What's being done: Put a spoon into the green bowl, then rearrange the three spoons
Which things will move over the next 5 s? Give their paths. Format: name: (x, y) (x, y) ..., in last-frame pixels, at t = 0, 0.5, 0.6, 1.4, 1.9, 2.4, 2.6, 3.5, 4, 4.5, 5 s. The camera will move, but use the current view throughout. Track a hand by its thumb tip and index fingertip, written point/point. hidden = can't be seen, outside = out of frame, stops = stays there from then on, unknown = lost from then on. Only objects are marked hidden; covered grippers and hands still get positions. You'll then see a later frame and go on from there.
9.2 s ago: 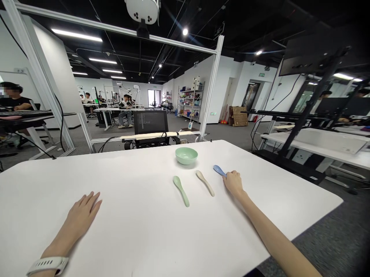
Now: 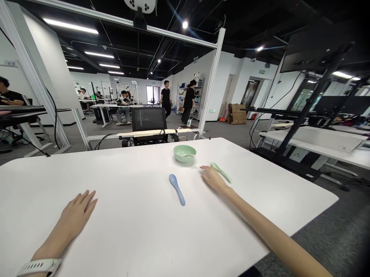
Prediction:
beige spoon: (187, 155) (187, 155) (187, 155) (186, 145) (223, 167) (203, 176) (202, 178) (201, 178) (219, 170) stops
green spoon: (221, 172) (221, 172) (221, 172) (221, 172) (221, 172) (202, 178) stops
right hand: (203, 172)/(199, 168) (203, 175)/(199, 171) (204, 169)/(200, 165) (191, 150)/(189, 148) (221, 172)/(223, 173) (203, 180)/(209, 183) (200, 181)/(207, 185) (199, 179)/(204, 180) (217, 169)/(222, 174) (216, 170)/(219, 175) (217, 171)/(219, 174)

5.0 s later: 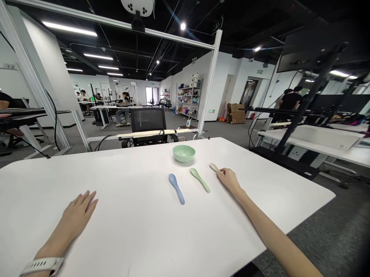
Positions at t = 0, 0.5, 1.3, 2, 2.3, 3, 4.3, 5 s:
beige spoon: (218, 171) (218, 171) (220, 173) (220, 173) (220, 173) (220, 173) (218, 171) (187, 154)
right hand: (216, 171)/(218, 174) (217, 171)/(219, 172) (200, 176)/(197, 173) (200, 176)/(197, 174) (200, 176)/(197, 175) (201, 174)/(197, 170) (221, 173)/(222, 173) (191, 151)/(191, 154)

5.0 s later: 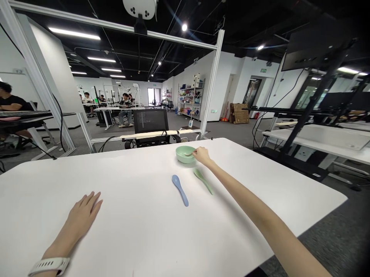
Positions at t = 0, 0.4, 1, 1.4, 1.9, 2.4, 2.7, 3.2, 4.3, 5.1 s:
beige spoon: (190, 155) (189, 155) (191, 156) (191, 156) (189, 156) (194, 147) (203, 167) (186, 174) (202, 169) (211, 166)
green spoon: (203, 181) (203, 181) (203, 181) (203, 181) (203, 181) (203, 181) (202, 178) (180, 184) (180, 191) (180, 191)
blue spoon: (180, 189) (180, 189) (180, 189) (180, 189) (180, 189) (180, 189) (180, 189) (180, 189) (205, 183) (205, 182)
left hand: (99, 203)/(98, 194) (99, 203)/(98, 194) (99, 203)/(99, 194) (99, 203)/(99, 194) (100, 202)/(99, 194) (108, 195)/(112, 186) (143, 192)/(145, 187) (185, 177)/(180, 190) (176, 184)/(176, 192) (175, 183)/(176, 192)
right hand: (194, 152)/(194, 155) (191, 153)/(191, 154) (211, 172)/(209, 169) (212, 174)/(208, 172) (191, 153)/(193, 155) (194, 151)/(194, 154) (202, 181)/(205, 178) (181, 184)/(189, 186) (206, 185)/(208, 180) (211, 170)/(213, 174)

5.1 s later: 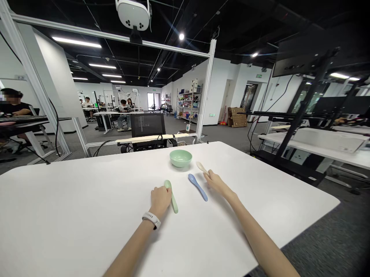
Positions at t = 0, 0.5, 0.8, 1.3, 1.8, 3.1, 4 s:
beige spoon: (204, 170) (216, 174) (217, 175) (219, 175) stops
left hand: (167, 188)/(168, 197) (168, 187)/(167, 195) (167, 188)/(167, 196) (168, 187)/(167, 195) (168, 187)/(167, 195) (167, 187)/(167, 196) (96, 199)/(100, 192)
right hand: (204, 174)/(206, 179) (220, 176)/(220, 178) (221, 177)/(222, 178) (221, 176)/(221, 178) (220, 175)/(221, 178) (194, 183)/(199, 183) (201, 174)/(197, 173)

